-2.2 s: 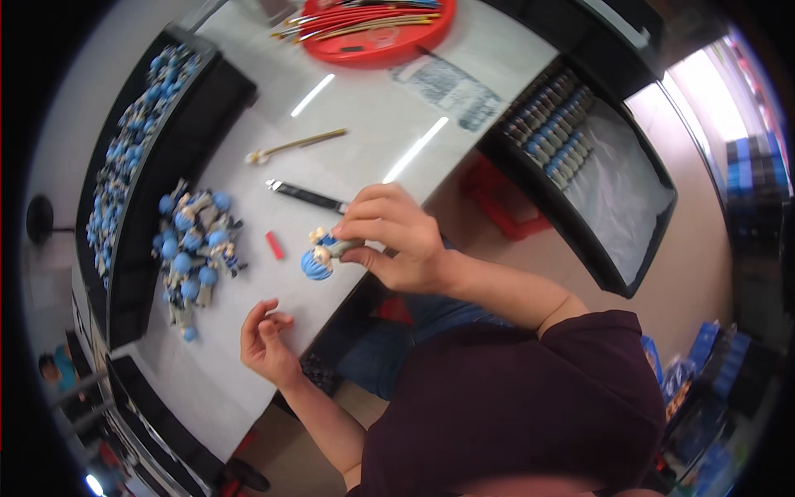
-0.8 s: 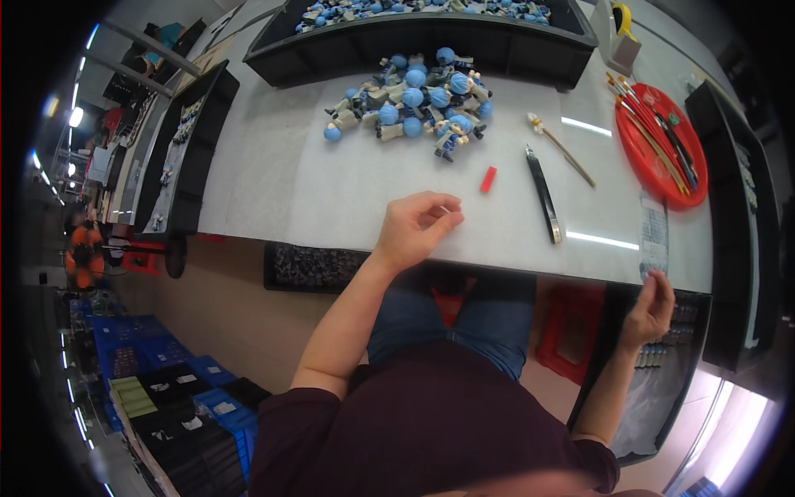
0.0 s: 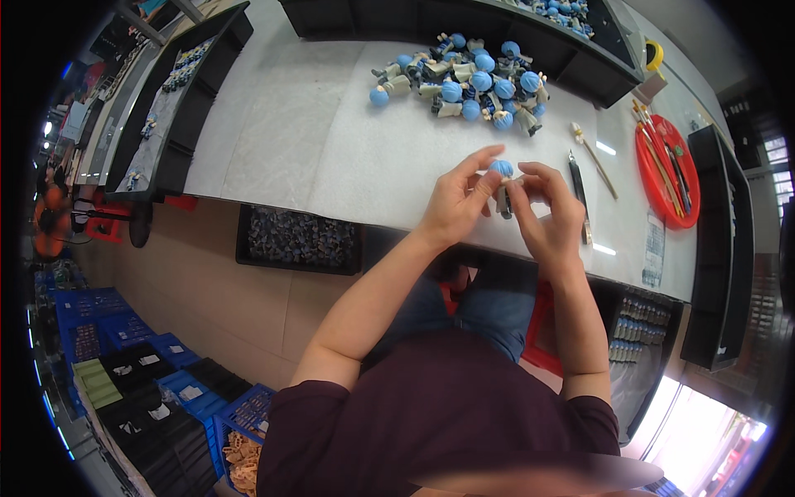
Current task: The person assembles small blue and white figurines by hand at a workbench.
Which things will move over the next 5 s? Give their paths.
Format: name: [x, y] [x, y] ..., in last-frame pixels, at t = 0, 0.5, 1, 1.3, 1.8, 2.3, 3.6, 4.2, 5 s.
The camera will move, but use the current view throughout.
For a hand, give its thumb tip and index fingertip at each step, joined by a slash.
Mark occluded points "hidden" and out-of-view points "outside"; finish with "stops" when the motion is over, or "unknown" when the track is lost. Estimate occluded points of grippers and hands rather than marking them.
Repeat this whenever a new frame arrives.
blue-haired figurine in grey coat: [502, 185] [497, 185] [495, 183] [495, 182] [496, 179] [500, 180] [499, 183] [505, 182] [643, 366]
left hand: [493, 168]/[499, 153] [487, 169]/[497, 155] [483, 166]/[492, 153] [483, 166]/[490, 154] [482, 163]/[492, 151] [487, 180]/[491, 150] [488, 190]/[494, 161] [484, 189]/[488, 163] [440, 146]/[449, 159]
right hand: [515, 184]/[526, 163] [523, 199]/[512, 185] [518, 200]/[509, 186] [513, 204]/[513, 184] [503, 208]/[516, 180] [512, 205]/[531, 175] [506, 208]/[529, 178] [510, 207]/[527, 191] [640, 369]/[641, 374]

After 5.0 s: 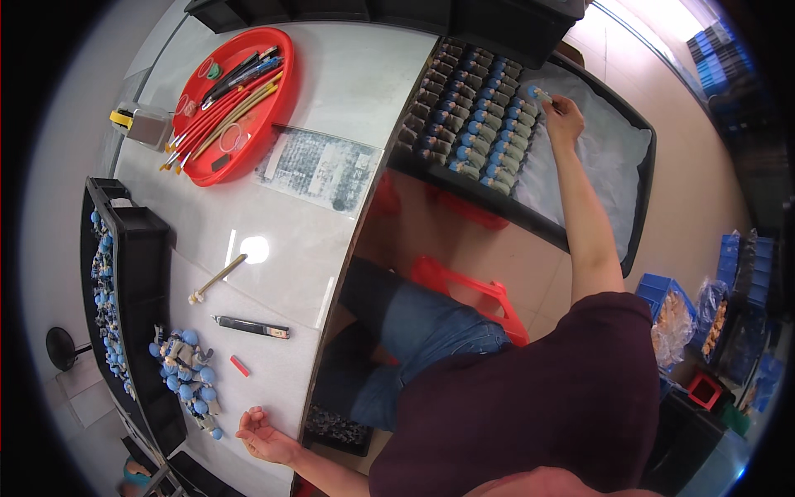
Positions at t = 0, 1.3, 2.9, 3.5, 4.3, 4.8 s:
blue-haired figurine in grey coat: [210, 426] [210, 426] [248, 399] stops
left hand: [235, 436]/[245, 413] [226, 427]/[216, 426] [242, 409]/[227, 393] stops
right hand: [547, 101]/[554, 98] [261, 384]/[242, 384] [256, 394]/[246, 385] [264, 404]/[250, 392] [262, 394]/[250, 387] [271, 402]/[248, 388]

